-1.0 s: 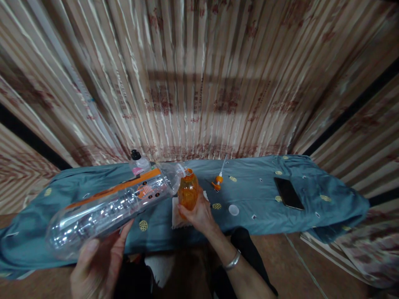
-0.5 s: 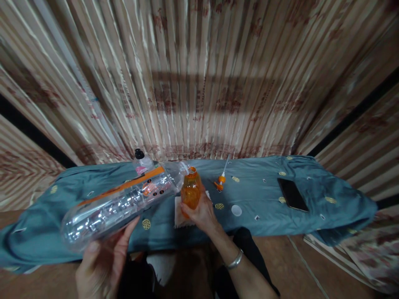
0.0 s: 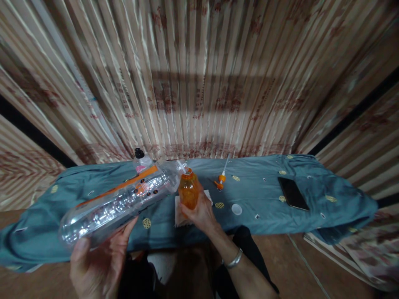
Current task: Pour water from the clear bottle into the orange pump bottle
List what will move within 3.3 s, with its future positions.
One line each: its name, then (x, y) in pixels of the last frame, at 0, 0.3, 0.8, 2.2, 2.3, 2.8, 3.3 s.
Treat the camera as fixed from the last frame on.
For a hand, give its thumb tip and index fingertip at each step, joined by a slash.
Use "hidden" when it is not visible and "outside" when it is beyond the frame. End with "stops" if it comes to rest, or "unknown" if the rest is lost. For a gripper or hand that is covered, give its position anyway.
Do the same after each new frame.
large clear bottle with orange label: (122, 204) (121, 205) (117, 208) (110, 213) stops
left hand: (97, 226)/(100, 202) (93, 228)/(97, 203) (90, 231)/(92, 207) (87, 239)/(85, 213) (87, 240)/(88, 214) (88, 240)/(88, 213) (89, 238)/(87, 209)

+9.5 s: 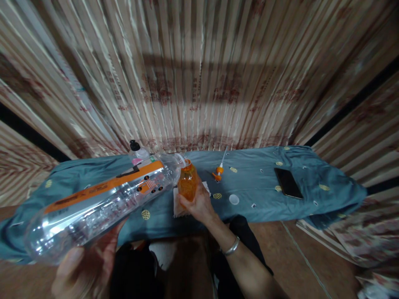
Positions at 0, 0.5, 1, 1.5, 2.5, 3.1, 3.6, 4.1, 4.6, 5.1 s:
large clear bottle with orange label: (105, 203) (105, 204) (105, 204) (105, 204) (108, 204) (112, 203) stops
left hand: (88, 227)/(78, 201) (86, 230)/(79, 204) (86, 230)/(78, 205) (86, 229)/(78, 204) (87, 233)/(76, 211) (89, 229)/(86, 208) (87, 233)/(87, 208) (88, 233)/(86, 207) (88, 236)/(88, 208) (88, 237)/(89, 210)

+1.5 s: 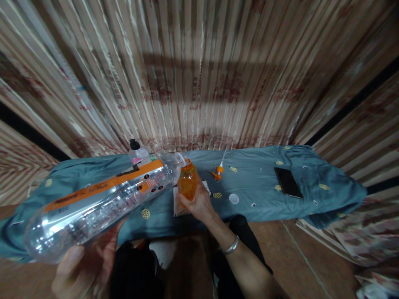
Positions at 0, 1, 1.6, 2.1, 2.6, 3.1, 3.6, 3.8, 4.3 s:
large clear bottle with orange label: (105, 203) (108, 203) (112, 201) stops
left hand: (85, 228)/(78, 202) (86, 232)/(76, 210) (88, 228)/(86, 207) (87, 232)/(87, 207) (88, 232)/(86, 206) (87, 235)/(88, 207) (88, 236)/(89, 209) (88, 235)/(87, 209) (88, 235)/(91, 209)

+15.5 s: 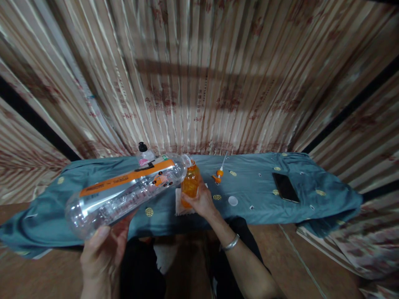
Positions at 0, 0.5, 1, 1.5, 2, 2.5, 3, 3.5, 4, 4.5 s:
left hand: (112, 217)/(105, 193) (111, 214)/(107, 200) (110, 215)/(107, 200) (110, 215)/(107, 201) (111, 215)/(106, 201) (109, 215)/(104, 199) (110, 213)/(106, 197) (110, 213)/(106, 195) (112, 214)/(108, 197) (109, 213)/(103, 202)

